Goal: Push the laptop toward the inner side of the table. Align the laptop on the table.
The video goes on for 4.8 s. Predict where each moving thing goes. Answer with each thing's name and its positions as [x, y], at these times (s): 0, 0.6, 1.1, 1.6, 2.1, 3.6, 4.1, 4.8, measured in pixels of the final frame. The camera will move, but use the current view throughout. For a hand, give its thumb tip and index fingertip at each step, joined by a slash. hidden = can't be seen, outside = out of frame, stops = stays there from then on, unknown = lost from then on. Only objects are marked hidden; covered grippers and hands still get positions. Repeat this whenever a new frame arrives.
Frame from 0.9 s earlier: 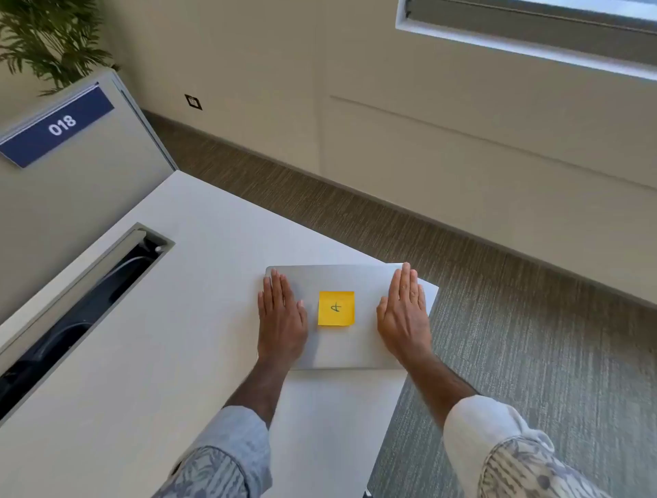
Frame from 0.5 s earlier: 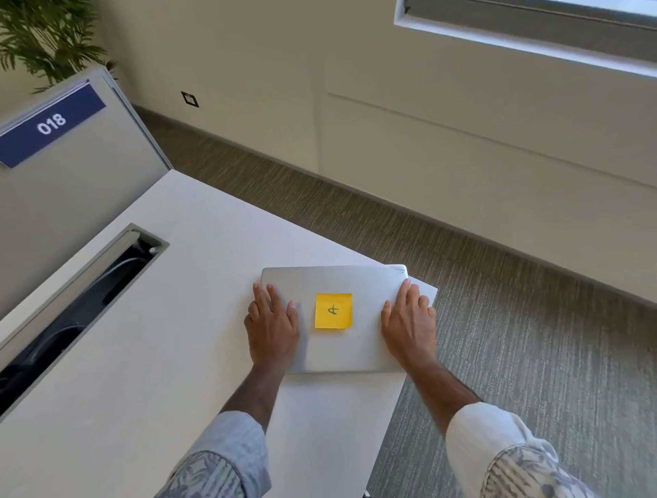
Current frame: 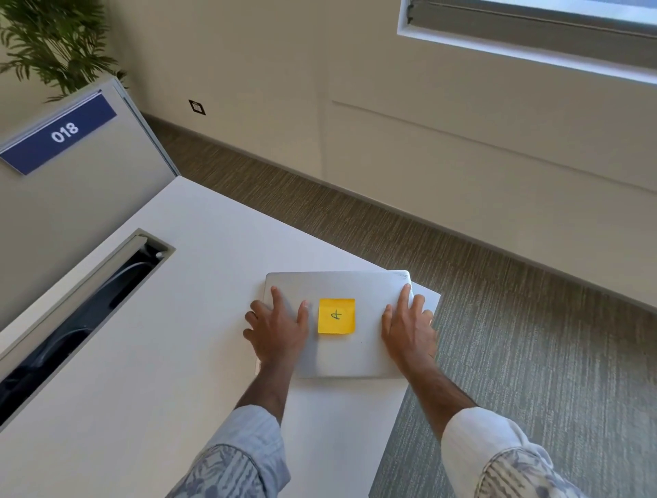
silver laptop with yellow sticky note: [337, 322] [339, 323] [322, 331] [279, 348] [214, 388] outside outside outside
left hand: [306, 305]/[276, 297] [304, 301]/[271, 282] [284, 308]/[249, 290] [235, 325]/[196, 307] [161, 369]/[118, 352] outside outside outside
right hand: [390, 309]/[410, 292] [393, 301]/[412, 281] [378, 305]/[397, 282] [336, 315]/[356, 289] [274, 344]/[296, 313] [114, 476]/[141, 429] [110, 494]/[138, 445] [117, 497]/[141, 449]

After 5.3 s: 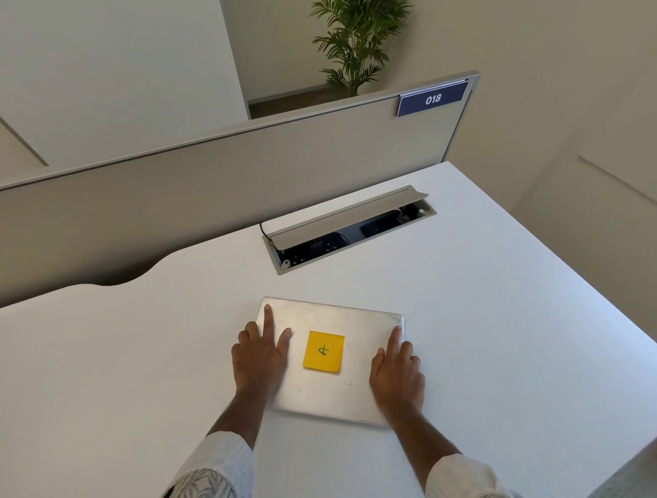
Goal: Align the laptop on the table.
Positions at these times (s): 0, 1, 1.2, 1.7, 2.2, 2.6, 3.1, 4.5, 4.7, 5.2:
silver laptop with yellow sticky note: [327, 358] [328, 358] [328, 358] [328, 361] [326, 362] [319, 359] [304, 367] [296, 386] stops
left hand: [286, 332]/[264, 318] [295, 337]/[266, 319] [299, 337]/[267, 318] [307, 337]/[265, 309] [304, 338]/[258, 304] [295, 337]/[244, 307] [277, 353]/[218, 331] [267, 384]/[206, 365] [266, 384]/[206, 365] [261, 386]/[204, 372]
right hand: [381, 355]/[400, 335] [375, 351]/[401, 334] [375, 350]/[401, 334] [374, 346]/[400, 333] [377, 341]/[400, 321] [369, 331]/[390, 308] [350, 328]/[367, 303] [338, 342]/[351, 316] [337, 343]/[351, 316] [338, 346]/[352, 321]

